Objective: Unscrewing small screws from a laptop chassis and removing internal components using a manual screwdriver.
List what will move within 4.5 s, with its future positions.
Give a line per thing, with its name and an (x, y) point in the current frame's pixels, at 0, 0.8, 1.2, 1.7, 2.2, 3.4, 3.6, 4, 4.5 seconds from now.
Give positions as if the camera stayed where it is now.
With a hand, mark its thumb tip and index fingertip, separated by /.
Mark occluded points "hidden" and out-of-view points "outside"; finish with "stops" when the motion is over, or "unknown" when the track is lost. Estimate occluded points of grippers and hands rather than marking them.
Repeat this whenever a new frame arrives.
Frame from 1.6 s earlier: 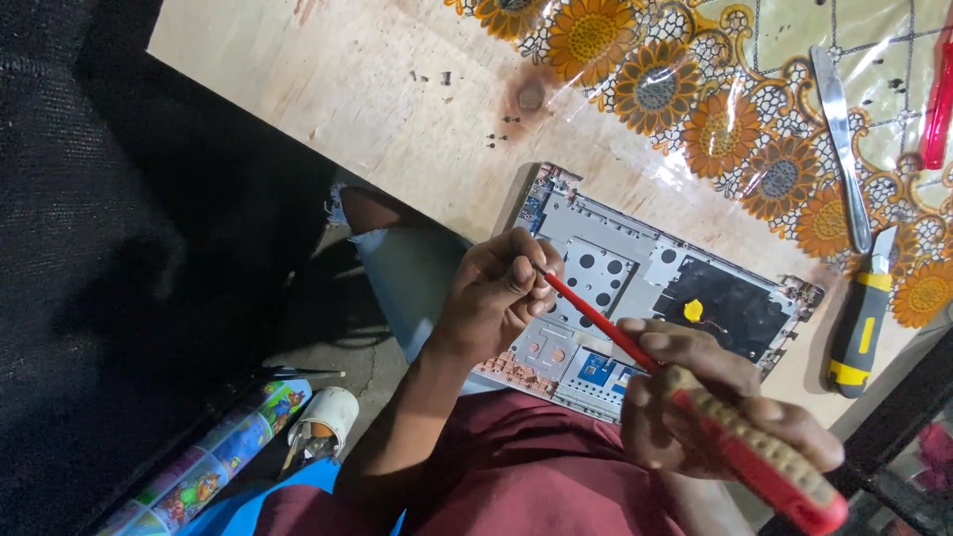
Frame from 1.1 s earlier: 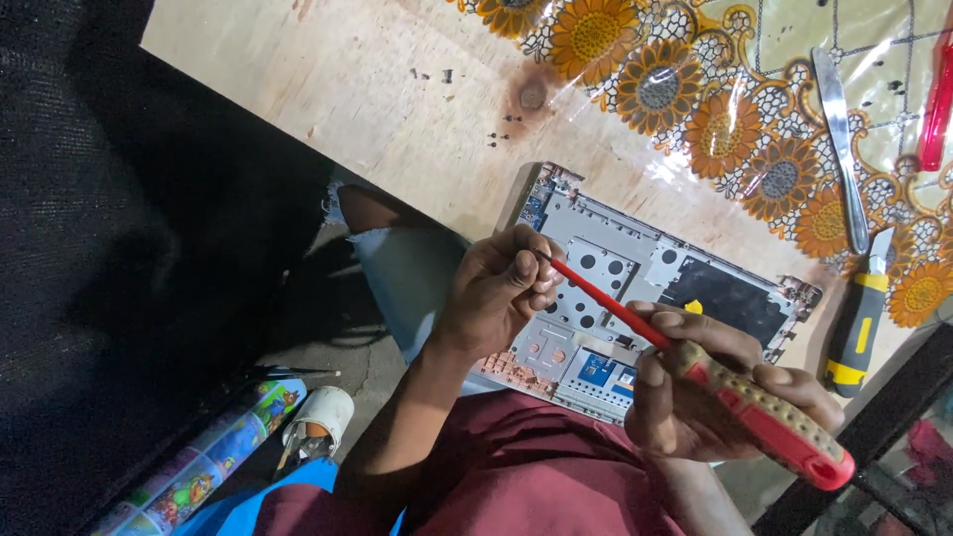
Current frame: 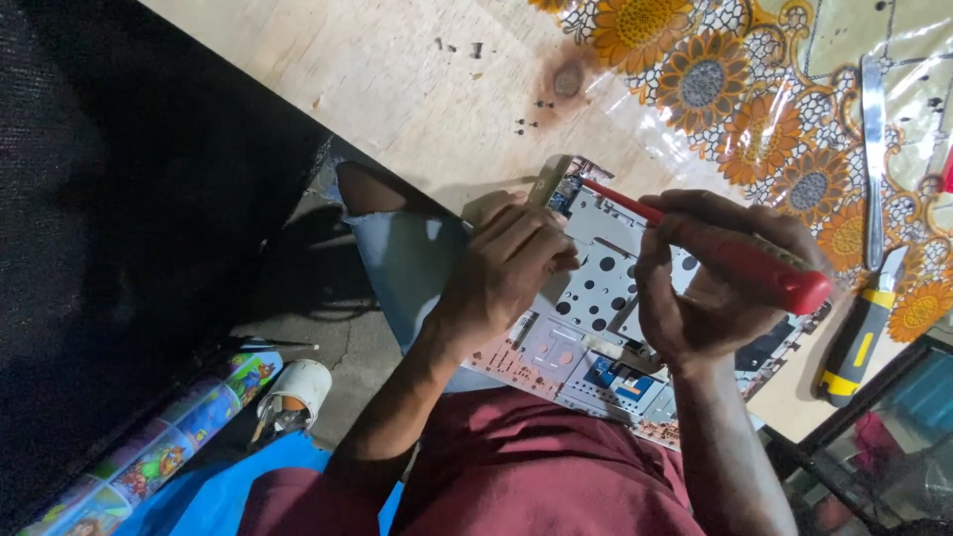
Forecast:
red screwdriver with tan grip: (700, 238) (694, 217) (637, 199) (651, 200) (646, 195) (653, 203) (658, 199) (663, 204) (661, 214)
left hand: (574, 259)/(571, 251) (576, 250)/(567, 243) (516, 122)/(512, 121) (495, 114)/(491, 106) (498, 114)/(490, 101) (457, 103)/(456, 97) (438, 101)/(442, 105) (459, 107)/(455, 105) (490, 119)/(481, 109)
right hand: (652, 238)/(687, 222) (658, 196)/(821, 220) (705, 241)/(721, 187) (678, 206)/(735, 201) (682, 234)/(736, 222) (696, 233)/(756, 223) (677, 251)/(739, 198) (711, 244)/(748, 221) (637, 216)/(670, 245)

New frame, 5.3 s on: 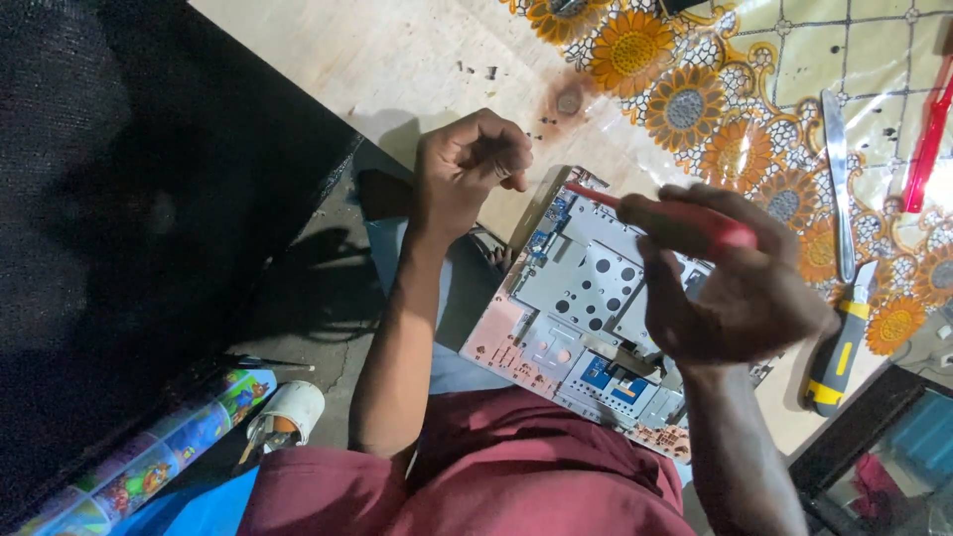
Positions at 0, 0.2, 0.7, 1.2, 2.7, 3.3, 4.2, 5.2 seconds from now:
red screwdriver with tan grip: (664, 220) (680, 236) (657, 254) (645, 252) (643, 247) (705, 249) (676, 262) (628, 232)
left hand: (524, 158)/(521, 151) (522, 165)/(522, 151) (504, 169)/(500, 159) (498, 171)/(493, 152) (495, 175)/(486, 159) (505, 164)/(497, 130) (505, 143)/(502, 118) (508, 136)/(503, 113)
right hand: (638, 234)/(717, 246) (700, 271)/(820, 295) (685, 294)/(784, 303) (674, 290)/(765, 307) (666, 291)/(754, 288) (742, 281)/(863, 301) (690, 282)/(785, 288) (622, 249)/(682, 264)

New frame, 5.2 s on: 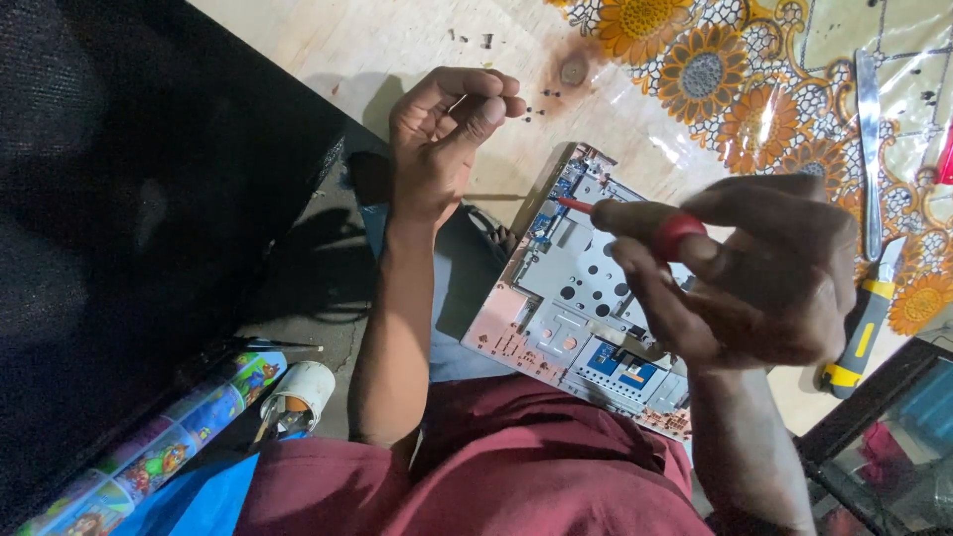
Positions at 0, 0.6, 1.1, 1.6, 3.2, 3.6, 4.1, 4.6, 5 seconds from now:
red screwdriver with tan grip: (628, 219) (634, 219) (621, 224) (614, 220) (623, 235) (626, 237) (635, 234) (711, 250) (679, 212)
left hand: (498, 117)/(493, 92) (496, 117)/(488, 91) (490, 112)/(489, 82) (489, 117)/(485, 92) (476, 103)/(485, 77) (481, 105)/(484, 78) (489, 101)/(491, 86) (501, 122)/(507, 99) (507, 127)/(511, 111)
right hand: (622, 236)/(687, 252) (625, 239)/(690, 245) (655, 277)/(691, 267) (619, 264)/(684, 277) (642, 304)/(664, 254) (636, 281)/(695, 269) (618, 260)/(701, 259) (716, 249)/(848, 321) (695, 235)/(826, 287)

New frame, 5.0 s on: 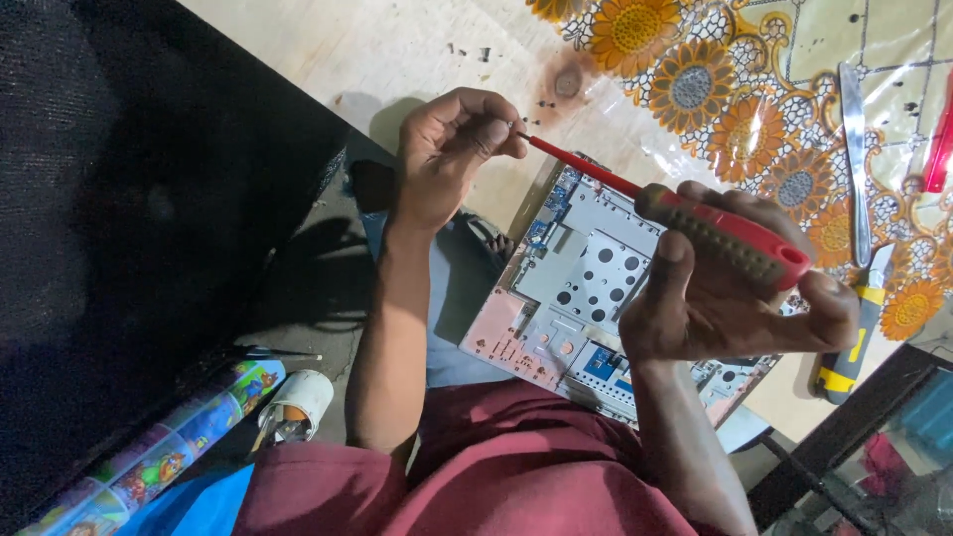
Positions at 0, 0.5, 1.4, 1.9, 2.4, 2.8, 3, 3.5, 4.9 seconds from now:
red screwdriver with tan grip: (670, 210) (662, 203) (657, 247) (625, 255) (613, 262) (582, 268) (572, 266) (568, 267) (572, 258)
left hand: (505, 132)/(508, 117) (512, 141)/(515, 123) (471, 102)/(502, 84) (477, 104)/(504, 88) (477, 106)/(502, 88) (475, 107)/(501, 87) (475, 106)/(500, 85) (473, 107)/(497, 86) (523, 273)/(526, 272)
right hand: (686, 233)/(810, 278) (678, 230)/(802, 270) (673, 248)/(791, 265) (624, 266)/(727, 275) (608, 277)/(705, 284) (584, 298)/(627, 277) (619, 345)/(642, 311) (563, 308)/(613, 307) (575, 306)/(621, 302)

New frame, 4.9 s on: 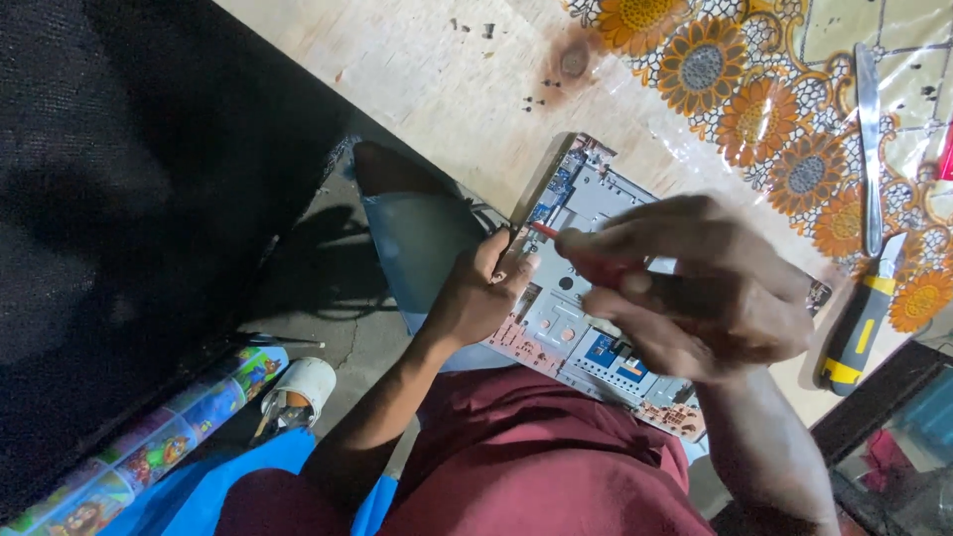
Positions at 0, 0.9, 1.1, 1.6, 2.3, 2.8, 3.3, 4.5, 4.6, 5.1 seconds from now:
red screwdriver with tan grip: (584, 252) (588, 252) (599, 250) (589, 255) (628, 277) (763, 369) (807, 402) (895, 467) (908, 481) (916, 517)
left hand: (530, 261)/(533, 261) (529, 262)/(532, 258) (529, 261)/(534, 254) (533, 262)/(535, 261) (534, 260)/(532, 244) (517, 152)/(529, 134) (555, 119)/(571, 82) (743, 134)/(793, 113) (867, 145)/(907, 138) outside
right hand: (586, 303)/(636, 299) (590, 320)/(644, 294) (590, 290)/(654, 284) (581, 312)/(627, 301) (612, 306)/(665, 294) (782, 392)/(891, 417) (832, 432)/(940, 472) (913, 496)/outside (922, 509)/outside outside

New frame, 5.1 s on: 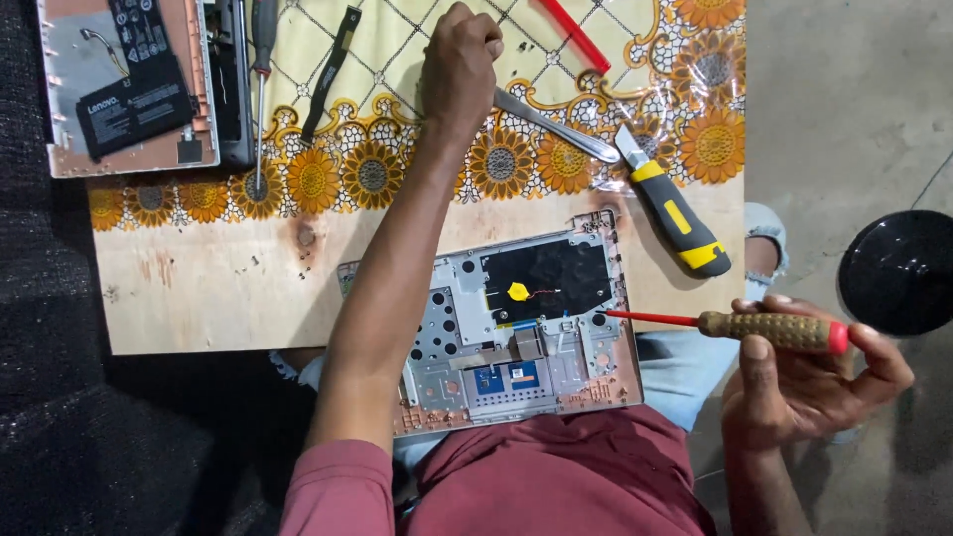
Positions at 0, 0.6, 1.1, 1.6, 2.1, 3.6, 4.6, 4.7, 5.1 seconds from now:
red screwdriver with tan grip: (727, 325) (725, 319) (722, 315) (724, 321) (727, 341) (683, 364) (690, 368) (692, 370) (682, 372)
left hand: (488, 39)/(493, 48) (486, 50)/(489, 63) (502, 72)/(504, 79) (510, 94)/(515, 109) (532, 273)/(536, 267) (510, 298)/(516, 290) (507, 312)/(513, 300) stops
right hand: (766, 338)/(853, 334) (758, 332)/(853, 326) (756, 329)/(846, 322) (766, 336)/(860, 333) (783, 387)/(864, 359) (725, 412)/(831, 404) (742, 410)/(838, 398) (744, 414)/(852, 408) (735, 412)/(834, 413)

